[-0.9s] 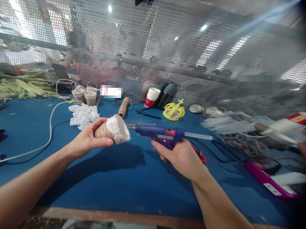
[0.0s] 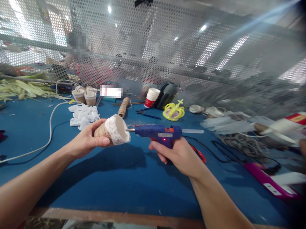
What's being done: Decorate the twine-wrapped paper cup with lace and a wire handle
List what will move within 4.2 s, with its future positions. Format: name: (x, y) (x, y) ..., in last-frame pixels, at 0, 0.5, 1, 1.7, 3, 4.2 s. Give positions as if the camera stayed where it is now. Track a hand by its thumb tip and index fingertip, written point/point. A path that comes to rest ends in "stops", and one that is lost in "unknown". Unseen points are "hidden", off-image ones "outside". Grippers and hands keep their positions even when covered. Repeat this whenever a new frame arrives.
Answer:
blue hot glue gun: (161, 133) (159, 135) (166, 129) (161, 135) (160, 135) (150, 132)
left hand: (110, 141)/(115, 123) (112, 144)/(115, 125) (112, 144)/(114, 122) (116, 144)/(110, 123) (114, 140)/(107, 120) (114, 146)/(115, 121)
right hand: (152, 141)/(152, 149) (151, 143)/(152, 150) (156, 139)/(152, 145) (151, 141)/(159, 153) (152, 143)/(159, 152) (146, 138)/(143, 144)

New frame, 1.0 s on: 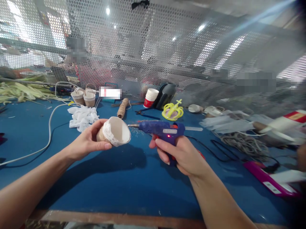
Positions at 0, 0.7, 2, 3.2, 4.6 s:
blue hot glue gun: (164, 130) (159, 135) (159, 135) (149, 132) (159, 130)
left hand: (111, 145)/(112, 123) (115, 145)/(109, 124) (113, 141)/(105, 121) (113, 147)/(114, 122) (115, 147)/(115, 124)
right hand: (154, 139)/(151, 146) (150, 141)/(158, 153) (150, 144)/(158, 153) (145, 138)/(142, 144) (148, 140)/(153, 152)

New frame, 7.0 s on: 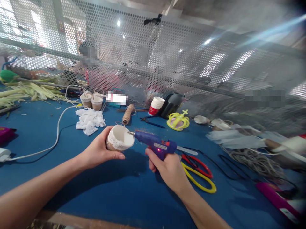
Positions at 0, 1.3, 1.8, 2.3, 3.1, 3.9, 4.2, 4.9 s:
twine-wrapped paper cup with white lace: (120, 139) (120, 139) (121, 142) (121, 149) (121, 140) (120, 139) (119, 138) (117, 134)
blue hot glue gun: (157, 142) (155, 143) (159, 141) (157, 144) (162, 147) stops
left hand: (126, 156)/(121, 130) (124, 151)/(120, 130) (123, 157)/(122, 134) (122, 165)/(125, 142) (125, 154)/(121, 131) (124, 153)/(119, 130) (124, 151)/(119, 128) (122, 147)/(116, 125)
right hand: (145, 148)/(150, 163) (145, 148)/(150, 164) (150, 149)/(158, 165) (151, 153)/(165, 169) (151, 152)/(155, 161) (153, 155)/(150, 153) stops

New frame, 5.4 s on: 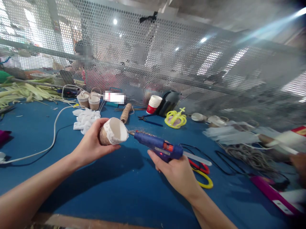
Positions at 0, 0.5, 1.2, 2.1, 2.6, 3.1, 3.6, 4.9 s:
twine-wrapped paper cup with white lace: (113, 132) (118, 140) (118, 139) (118, 141) (119, 145) (118, 146) (118, 141) (118, 141)
blue hot glue gun: (160, 146) (156, 138) (156, 139) (163, 140) (165, 143) (162, 145) (159, 137) (164, 139)
left hand: (118, 144)/(111, 122) (122, 155)/(120, 132) (122, 155)/(120, 130) (120, 158)/(121, 132) (118, 161)/(124, 137) (118, 163)/(123, 138) (121, 158)/(121, 131) (122, 155)/(118, 132)
right hand: (149, 152)/(150, 157) (151, 144)/(147, 151) (147, 147)/(145, 156) (152, 148)/(154, 155) (153, 150)/(156, 157) (153, 154)/(164, 166) (152, 145)/(150, 154) (153, 147)/(154, 157)

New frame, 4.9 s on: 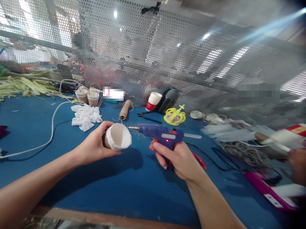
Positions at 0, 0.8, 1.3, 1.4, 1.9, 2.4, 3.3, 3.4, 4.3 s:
blue hot glue gun: (164, 135) (152, 136) (155, 137) (154, 138) (155, 138) (154, 140) (152, 137) (152, 137) (157, 137)
right hand: (152, 143)/(154, 152) (144, 141)/(142, 151) (143, 144)/(147, 156) (143, 145)/(150, 161) (145, 145)/(155, 161) (146, 148)/(157, 162) (142, 144)/(141, 153) (142, 144)/(141, 153) (147, 146)/(159, 163)

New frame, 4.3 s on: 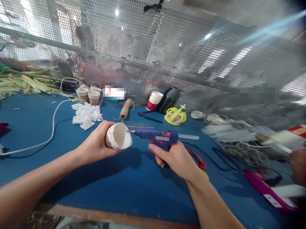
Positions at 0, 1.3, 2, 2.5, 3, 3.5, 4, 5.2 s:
twine-wrapped paper cup with white lace: (118, 137) (118, 133) (117, 131) (115, 129) (115, 129) (117, 130) (117, 131) (116, 128)
left hand: (120, 148)/(118, 129) (120, 145)/(117, 123) (119, 143)/(116, 122) (118, 141)/(115, 119) (118, 140)/(113, 118) (120, 145)/(118, 121) (120, 146)/(118, 123) (120, 142)/(116, 119)
right hand: (148, 145)/(160, 162) (147, 145)/(154, 154) (149, 146)/(155, 157) (149, 146)/(154, 156) (148, 145)/(152, 155) (154, 138)/(149, 140) (147, 142)/(146, 147) (148, 140)/(146, 143)

